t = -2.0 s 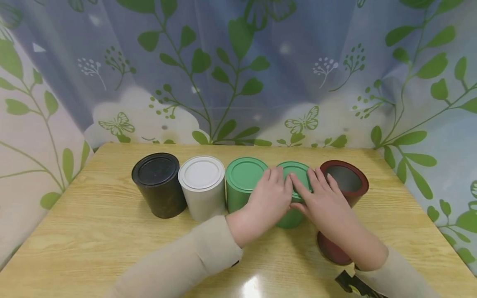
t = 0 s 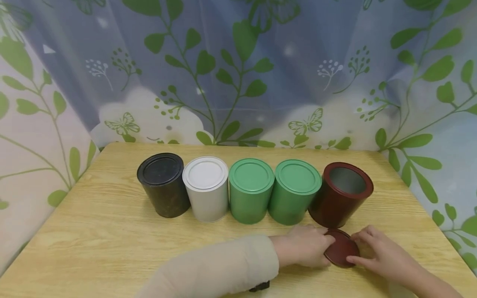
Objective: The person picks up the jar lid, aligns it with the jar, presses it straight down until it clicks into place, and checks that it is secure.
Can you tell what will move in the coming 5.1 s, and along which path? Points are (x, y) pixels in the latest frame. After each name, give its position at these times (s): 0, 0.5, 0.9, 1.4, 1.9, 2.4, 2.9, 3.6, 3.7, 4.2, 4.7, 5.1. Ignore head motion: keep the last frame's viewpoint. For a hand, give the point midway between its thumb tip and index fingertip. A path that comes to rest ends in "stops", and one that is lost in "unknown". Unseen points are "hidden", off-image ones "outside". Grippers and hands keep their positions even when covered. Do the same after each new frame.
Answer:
dark red round lid: (341, 248) (343, 250) (342, 250) (346, 245) (350, 237) (356, 229) (359, 211) (350, 186) (350, 186) (347, 185) (348, 179) (348, 178)
left hand: (326, 248) (328, 252) (327, 250) (332, 248) (337, 239) (340, 234) (347, 216) (346, 193) (346, 192) (340, 193) (340, 188) (340, 186)
right hand: (342, 245) (337, 249) (337, 248) (343, 243) (348, 237) (354, 236) (362, 221) (355, 198) (354, 196) (348, 195) (346, 190) (346, 187)

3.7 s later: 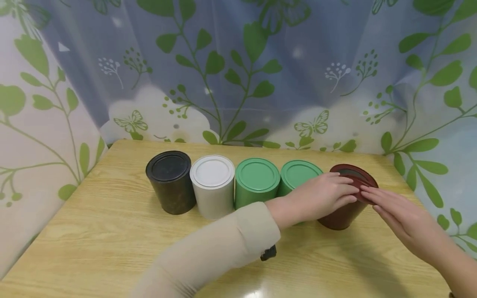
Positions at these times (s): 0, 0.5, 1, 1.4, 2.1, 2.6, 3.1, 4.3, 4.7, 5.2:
right hand: (359, 197) (353, 197) (351, 192) (351, 189) stops

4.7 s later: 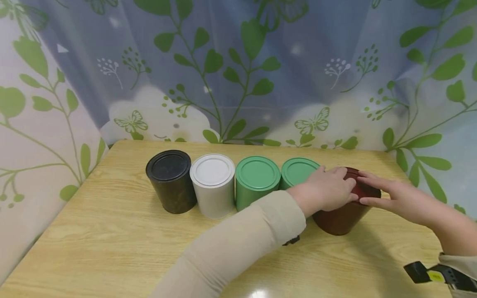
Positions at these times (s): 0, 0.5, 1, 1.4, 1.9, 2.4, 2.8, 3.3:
dark red round lid: (359, 185) (358, 184) (354, 183) (353, 183) (352, 184) stops
left hand: (351, 189) (351, 190) (350, 189) (347, 186) (343, 184) (342, 185) (344, 189) (336, 205)

